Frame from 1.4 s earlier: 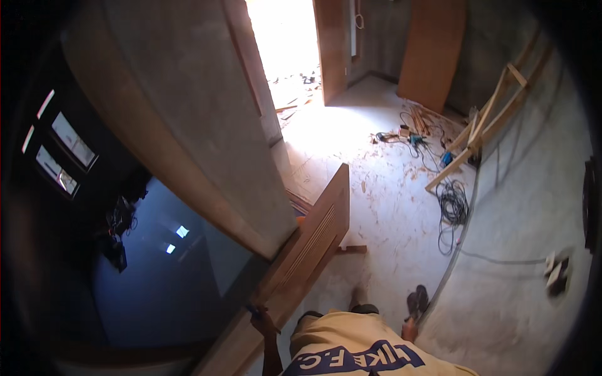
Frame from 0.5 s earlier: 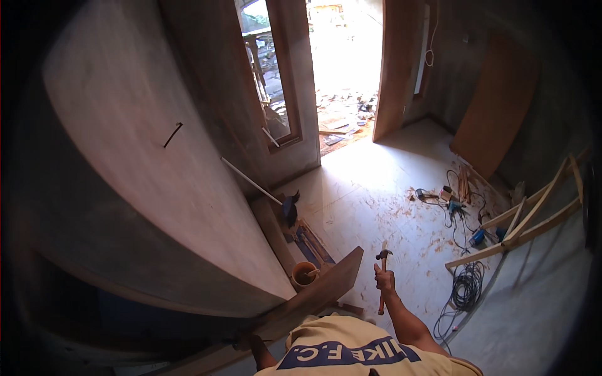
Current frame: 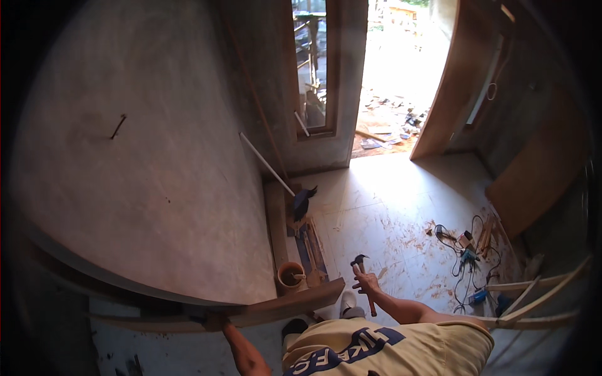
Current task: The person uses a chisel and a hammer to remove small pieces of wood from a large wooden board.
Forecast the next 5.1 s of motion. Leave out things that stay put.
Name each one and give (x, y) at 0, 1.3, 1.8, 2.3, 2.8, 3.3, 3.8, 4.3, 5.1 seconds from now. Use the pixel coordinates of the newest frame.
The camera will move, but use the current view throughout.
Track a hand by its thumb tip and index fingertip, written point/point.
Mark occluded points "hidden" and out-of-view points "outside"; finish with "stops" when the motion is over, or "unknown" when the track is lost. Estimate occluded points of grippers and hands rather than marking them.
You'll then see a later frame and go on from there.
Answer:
claw hammer with orange wooden handle: (364, 280) (367, 284) (371, 285) (380, 283) (381, 281) (379, 275) (374, 272) (384, 244) (395, 253)
blue-handled chisel: (209, 321) (194, 324) (198, 324) (203, 327) (208, 327) (214, 323) (237, 349) (242, 339) (242, 326)
large wooden door board: (259, 313) (241, 320) (247, 320) (253, 322) (255, 320) (260, 318) (261, 321) (272, 315) (272, 315)
left hand: (223, 305)/(203, 316) (195, 313)/(195, 322) (200, 314)/(201, 326) (205, 317)/(207, 327) (209, 316)/(214, 326) (211, 311)/(209, 321) (225, 340)/(225, 337) (236, 334)/(225, 333) (244, 321)/(237, 323)
right hand: (354, 263)/(356, 274) (346, 279)/(348, 282) (352, 278)/(355, 282) (360, 277)/(361, 281) (365, 274)/(366, 278) (363, 270)/(361, 274) (356, 266)/(361, 277) (373, 249)/(377, 252) (386, 254)/(390, 258)

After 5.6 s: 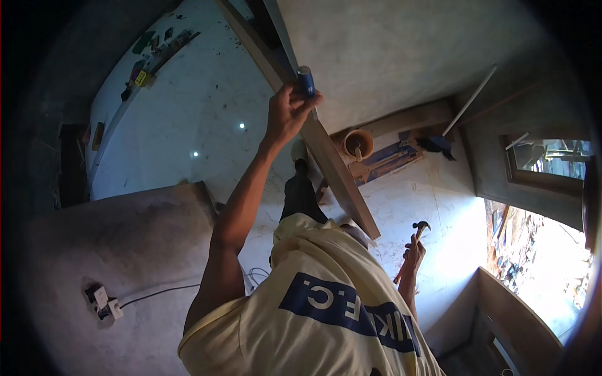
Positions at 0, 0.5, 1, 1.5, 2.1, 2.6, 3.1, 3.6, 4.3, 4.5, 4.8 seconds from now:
claw hammer with orange wooden handle: (412, 247) (431, 231) (412, 174) (429, 188) (428, 194) (422, 197) (419, 198) (407, 201) (369, 236) stops
blue-handled chisel: (309, 93) (312, 113) (328, 138) (293, 110) (304, 89) (307, 94) (306, 94) (276, 101) (309, 135) stops
large wooden door board: (313, 134) (313, 134) (313, 134) (313, 134) (313, 134) (313, 134) (313, 134) (313, 134) (335, 158) stops
left hand: (321, 97)/(311, 84) (319, 109)/(310, 97) (315, 127)/(315, 117) (278, 91)/(277, 91) (316, 88)/(307, 84) (318, 95)/(311, 92) (316, 95)/(310, 91) (288, 90)/(288, 100) (323, 132)/(306, 139) (327, 129)/(310, 136) (327, 134)/(313, 143)
right hand: (414, 233)/(410, 240) (420, 215)/(421, 227) (384, 175)/(388, 165) (406, 181)/(408, 183) (408, 188)/(412, 192) (402, 191)/(408, 195) (398, 193)/(404, 196) (385, 199)/(395, 201) (356, 231)/(367, 219) (361, 226)/(361, 218) (366, 223)/(359, 224)

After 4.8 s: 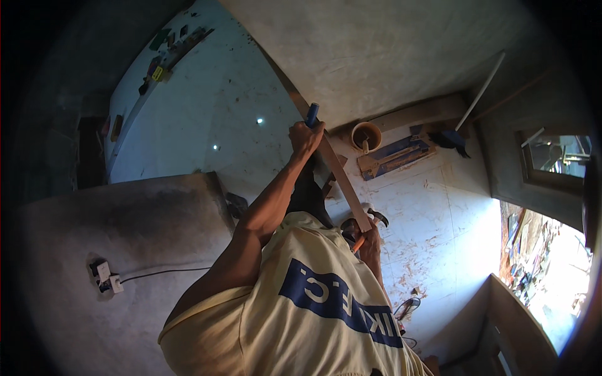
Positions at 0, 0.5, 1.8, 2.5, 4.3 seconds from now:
claw hammer with orange wooden handle: (367, 229) (375, 239) (419, 219) (417, 224) hidden
blue-handled chisel: (309, 123) (319, 132) (266, 75) (298, 84) (298, 87)
large wooden door board: (323, 145) (328, 151) (286, 138) stops
left hand: (324, 121)/(311, 131) (334, 132)/(319, 139) (274, 71)/(272, 64) (310, 81)/(304, 83) (309, 83)/(304, 81)
right hand: (366, 215)/(359, 216) (365, 232)/(372, 221) (414, 206)/(408, 216) (413, 208)/(407, 218) unknown

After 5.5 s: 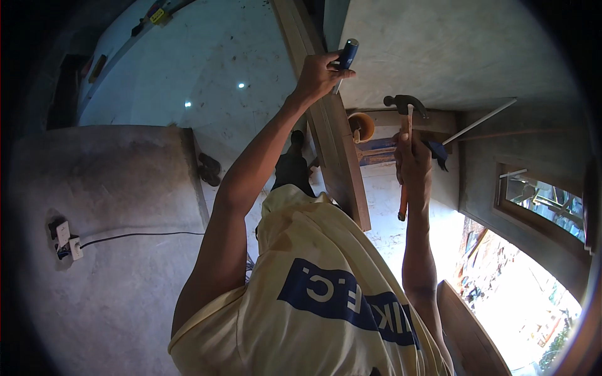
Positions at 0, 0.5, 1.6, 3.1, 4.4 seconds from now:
claw hammer with orange wooden handle: (406, 148) (405, 156) (401, 161) (406, 71) (443, 187)
blue-handled chisel: (344, 66) (343, 64) (333, 58) (340, 67) (340, 67)
left hand: (354, 70)/(348, 57) (352, 71)/(347, 54) (345, 62)/(338, 54) (348, 75)/(344, 59) (346, 74)/(343, 65)
right hand: (404, 131)/(393, 143) (400, 140)/(392, 152) (397, 146)/(389, 157) (406, 54)/(389, 54) (454, 172)/(439, 161)

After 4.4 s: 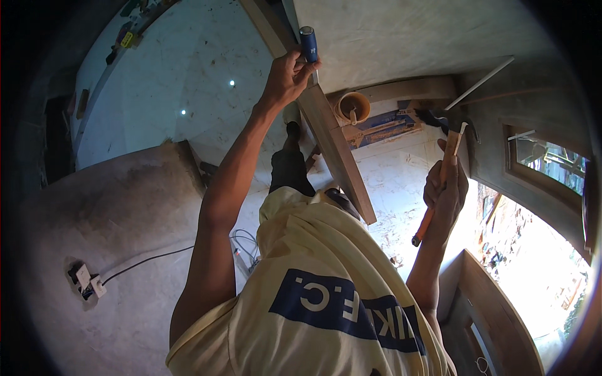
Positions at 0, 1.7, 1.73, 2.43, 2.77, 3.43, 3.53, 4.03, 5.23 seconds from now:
claw hammer with orange wooden handle: (445, 171) (443, 166) (443, 166) (425, 150) (399, 130) (358, 63) (373, 83) (398, 179) (431, 190)
blue-handled chisel: (311, 55) (312, 54) (312, 54) (315, 54) (316, 55) (295, 57) (283, 73) (278, 66) (307, 39)
left hand: (320, 61)/(315, 52) (319, 61)/(314, 51) (319, 61)/(314, 51) (323, 61)/(317, 52) (320, 62)/(318, 50) (312, 67)/(312, 60) (296, 74)/(295, 65) (289, 69)/(284, 67) (318, 46)/(313, 43)
right hand: (456, 154)/(438, 142) (452, 150)/(434, 138) (452, 150)/(435, 138) (432, 132)/(413, 124) (403, 113)/(385, 104) (370, 77)/(369, 58) (378, 81)/(363, 74) (404, 156)/(396, 145) (442, 174)/(428, 164)

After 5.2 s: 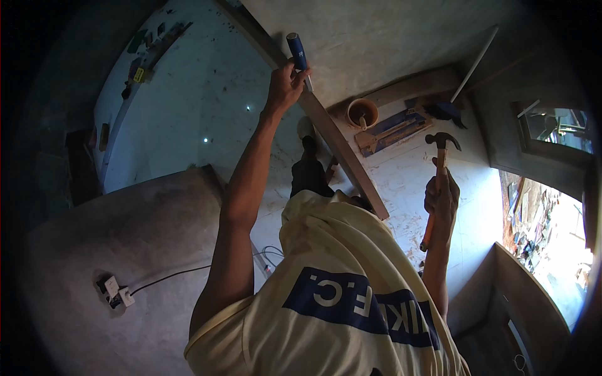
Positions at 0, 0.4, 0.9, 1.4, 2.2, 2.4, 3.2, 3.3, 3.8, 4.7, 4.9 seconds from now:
claw hammer with orange wooden handle: (439, 183) (436, 180) (427, 173) (416, 164) (344, 79) (354, 64) (442, 167) (442, 174) (443, 197) (440, 202) (440, 202)
blue-handled chisel: (301, 62) (300, 64) (305, 64) (303, 67) (311, 70) (308, 70) (315, 84) (314, 90) (301, 93) (310, 100) (310, 100)
left hand: (311, 66)/(307, 64) (311, 68)/(308, 65) (314, 70)/(310, 65) (312, 72)/(308, 68) (316, 76)/(313, 71) (315, 76)/(312, 70) (329, 92)/(315, 85) (331, 97)/(316, 90) (322, 102)/(307, 91) (323, 109)/(315, 97) (324, 109)/(315, 98)
right hand: (446, 165)/(433, 159) (443, 163)/(429, 157) (431, 156)/(418, 151) (417, 146)/(404, 140) (325, 59)/(318, 50) (330, 39)/(319, 31) (446, 150)/(435, 140) (448, 159)/(436, 150) (451, 181)/(439, 172) (449, 187)/(438, 177) (449, 188)/(438, 177)

